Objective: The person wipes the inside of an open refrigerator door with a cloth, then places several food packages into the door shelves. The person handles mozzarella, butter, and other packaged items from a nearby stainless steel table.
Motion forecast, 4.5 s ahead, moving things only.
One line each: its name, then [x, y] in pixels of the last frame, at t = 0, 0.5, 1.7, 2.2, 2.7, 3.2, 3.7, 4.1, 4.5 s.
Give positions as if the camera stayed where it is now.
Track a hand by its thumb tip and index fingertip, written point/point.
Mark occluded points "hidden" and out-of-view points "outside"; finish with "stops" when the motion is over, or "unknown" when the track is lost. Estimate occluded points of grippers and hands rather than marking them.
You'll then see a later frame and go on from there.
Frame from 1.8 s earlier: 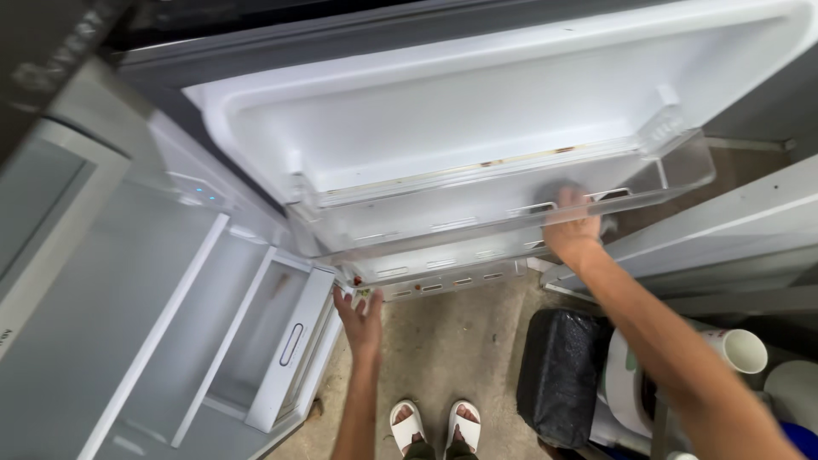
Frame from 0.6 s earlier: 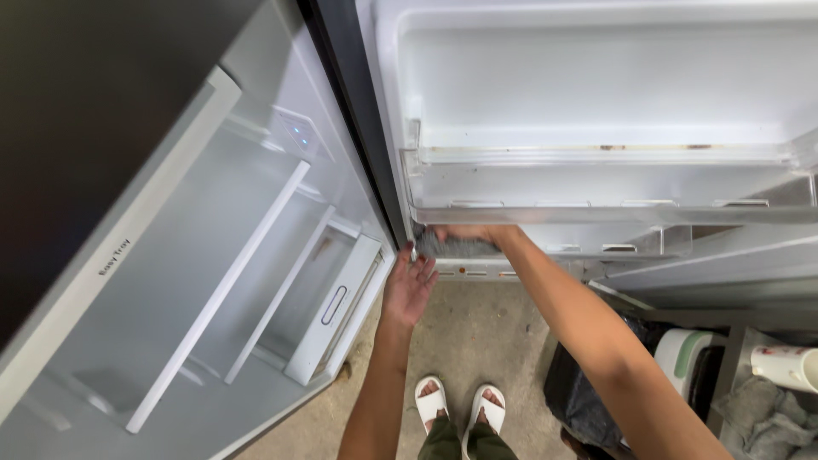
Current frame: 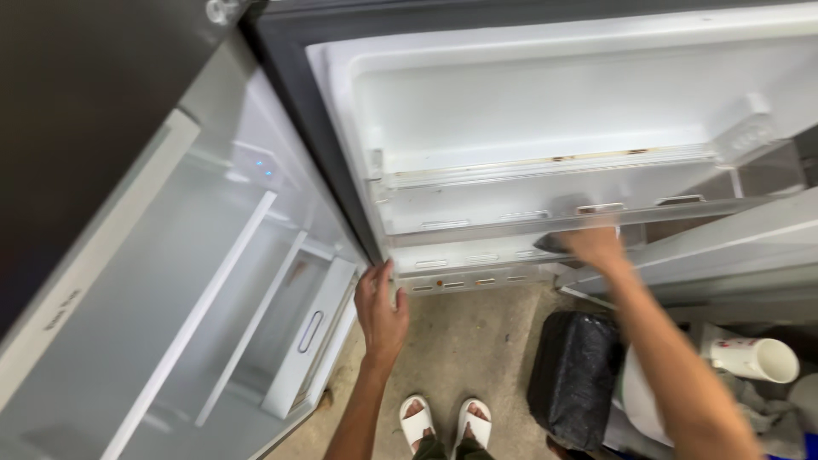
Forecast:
grey cleaning cloth: [557, 238] [442, 252] [534, 228] [545, 197] [535, 202] [418, 192] [436, 190] [424, 185] [419, 188]
refrigerator door with clear shelves: [543, 179] [577, 158] [525, 158] [479, 146] [459, 93] [444, 81] [441, 76] stops
left hand: [401, 291]/[391, 267] [433, 284]/[420, 249] [447, 237]/[441, 244] [429, 199]/[422, 191] [441, 251]/[435, 239] [430, 241]/[430, 242] [429, 236]/[429, 238] stops
right hand: [553, 231]/[576, 219] [461, 253]/[462, 238] [535, 248]/[522, 224] [552, 193]/[548, 178] [509, 215]/[499, 204] [439, 210]/[411, 200] [443, 193]/[415, 185] [446, 185]/[420, 183] [434, 189]/[413, 187]

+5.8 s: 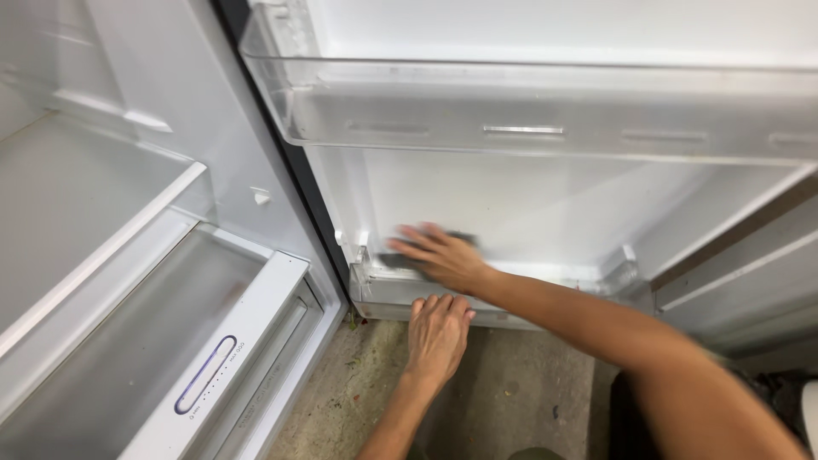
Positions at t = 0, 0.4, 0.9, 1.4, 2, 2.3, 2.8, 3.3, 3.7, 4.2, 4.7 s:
grey cleaning cloth: [424, 256] [563, 203] [486, 250] [478, 242] [461, 261] [505, 263] [470, 260] [563, 214] [617, 233] [588, 236] [617, 231]
refrigerator door with clear shelves: [537, 45] [550, 44] [552, 50] [535, 49] [542, 51] [539, 52] [548, 50] [526, 71] [535, 88] [512, 98] [512, 88]
left hand: [471, 312]/[465, 312] [476, 322]/[470, 320] [479, 321]/[472, 320] [475, 321]/[470, 322] [476, 321]/[470, 322] [474, 320]/[468, 321] [480, 322]/[474, 322] [479, 324]/[473, 323] [480, 329]/[476, 328] stops
right hand: [441, 272]/[413, 261] [550, 206]/[537, 183] [497, 249]/[474, 245] [485, 268]/[460, 262] [469, 277]/[439, 264] [478, 280]/[454, 264] [458, 278]/[432, 267] [586, 177]/[613, 156] [577, 183]/[638, 182] [614, 207]/[643, 189] [579, 224]/[561, 206]

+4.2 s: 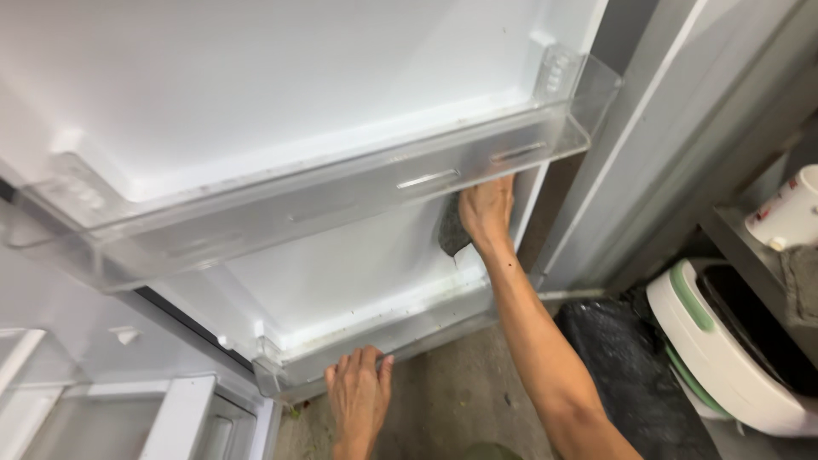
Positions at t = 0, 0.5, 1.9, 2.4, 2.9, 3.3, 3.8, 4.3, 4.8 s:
grey cleaning cloth: [455, 227] [472, 216] [389, 309] [297, 345] [267, 372] [370, 338] [355, 347] [357, 328] [410, 292]
refrigerator door with clear shelves: [339, 128] [333, 119] [346, 126] [300, 122] [300, 122] [300, 122] [337, 122] [346, 108] [313, 122]
left hand: [386, 357]/[378, 357] [387, 356]/[379, 360] [387, 360]/[378, 361] [343, 396]/[322, 384] [263, 408]/[252, 399] [259, 414]/[244, 402] [305, 379]/[280, 364] [324, 367]/[304, 360] [375, 352]/[353, 338]
right hand: [465, 194]/[483, 170] [440, 221]/[418, 211] [409, 337]/[380, 311] [331, 356]/[299, 342] [290, 375]/[254, 372] [351, 348]/[330, 370] [353, 365]/[332, 357] [399, 326]/[374, 339] [433, 285]/[405, 298]

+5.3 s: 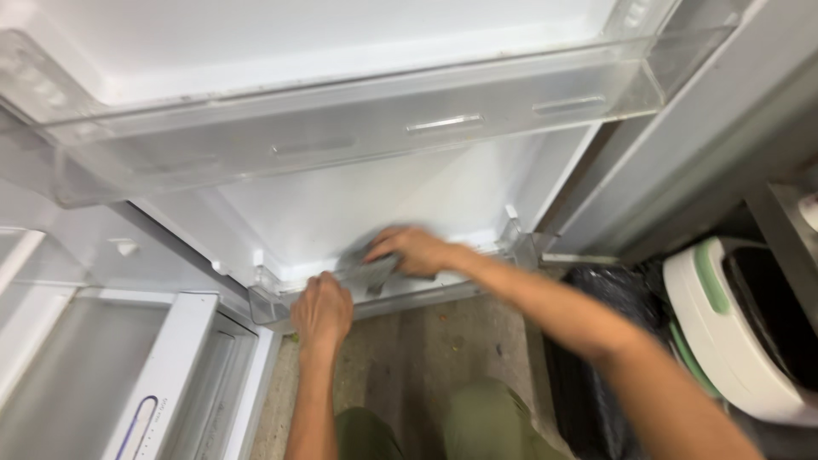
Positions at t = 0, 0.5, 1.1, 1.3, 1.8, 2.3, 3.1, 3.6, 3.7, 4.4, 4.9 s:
grey cleaning cloth: [371, 264] [472, 271] [404, 282] [337, 296] [398, 290] [376, 285] [498, 296] [549, 307] [564, 323] [564, 343] [553, 363]
refrigerator door with clear shelves: [358, 57] [368, 53] [345, 54] [336, 62] [321, 68] [327, 79] [397, 124] stops
left hand: [341, 283]/[337, 285] [311, 301]/[315, 290] [274, 303]/[278, 291] [273, 304]/[276, 292] [270, 305]/[274, 296] [282, 303]/[280, 278] [378, 314]/[383, 302] [475, 325]/[492, 311] [475, 326]/[493, 321] [459, 299]/[465, 290] [480, 314]/[478, 306]
right hand: [397, 271]/[364, 260] [461, 275]/[445, 285] [408, 299]/[381, 300] [365, 303]/[342, 307] [373, 304]/[356, 306] [357, 284]/[341, 284] [507, 277]/[471, 283] [569, 308]/[566, 286] [579, 313]/[584, 295] [573, 326]/[575, 304] [561, 346]/[561, 325]

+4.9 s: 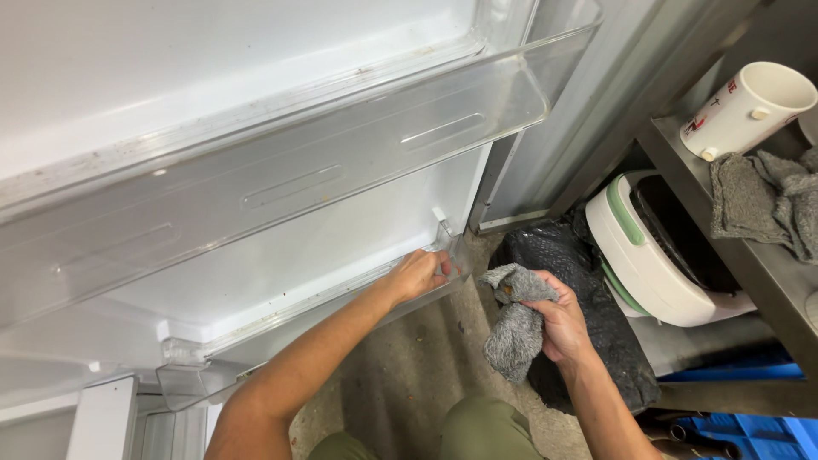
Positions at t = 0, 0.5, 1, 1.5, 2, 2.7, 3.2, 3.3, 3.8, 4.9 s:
grey cleaning cloth: [516, 319] [527, 279] [306, 293] [411, 246] [442, 247] [332, 251] [301, 297] [355, 277] [410, 249] [440, 234]
refrigerator door with clear shelves: [262, 96] [262, 96] [262, 96] [262, 96] [262, 96] [259, 36] [277, 35] [269, 40] stops
left hand: [446, 283]/[443, 276] [386, 261]/[388, 253] [261, 338]/[248, 333] [284, 306]/[285, 298] [372, 254]/[379, 250] [210, 353]/[208, 335] [203, 345]/[207, 331] [223, 328]/[233, 322] [272, 307]/[268, 305] [285, 316]/[258, 302]
right hand: [522, 302]/[520, 281] [534, 257]/[514, 232] [324, 305]/[297, 319] [409, 230]/[383, 231] [430, 211]/[416, 204] [315, 244]/[297, 237] [316, 288]/[301, 293] [345, 279]/[345, 285] [437, 261]/[414, 250] [443, 257]/[434, 260]

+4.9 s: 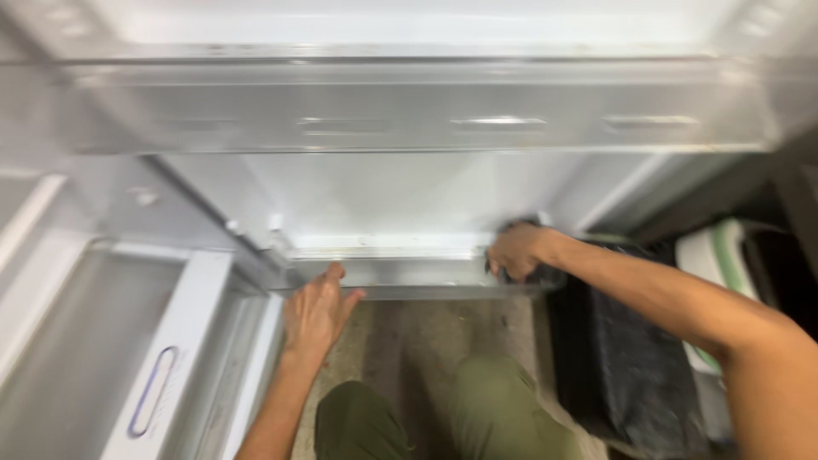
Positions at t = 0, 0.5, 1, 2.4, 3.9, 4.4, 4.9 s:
grey cleaning cloth: [521, 256] [361, 266] [307, 269] [340, 257] [447, 284] [474, 315] [311, 384]
refrigerator door with clear shelves: [415, 36] [415, 36] [373, 36] [487, 150] stops
left hand: [364, 298]/[341, 277] [309, 316]/[299, 319] [262, 350]/[269, 347] [252, 328]/[266, 315] [358, 366]/[343, 349] [312, 454]/[313, 433] outside
right hand: [520, 279]/[507, 280] [344, 277]/[327, 263] [299, 289]/[272, 283] [298, 260]/[291, 239] [451, 289]/[425, 282] [495, 349]/[453, 295] [370, 379]/[346, 338]

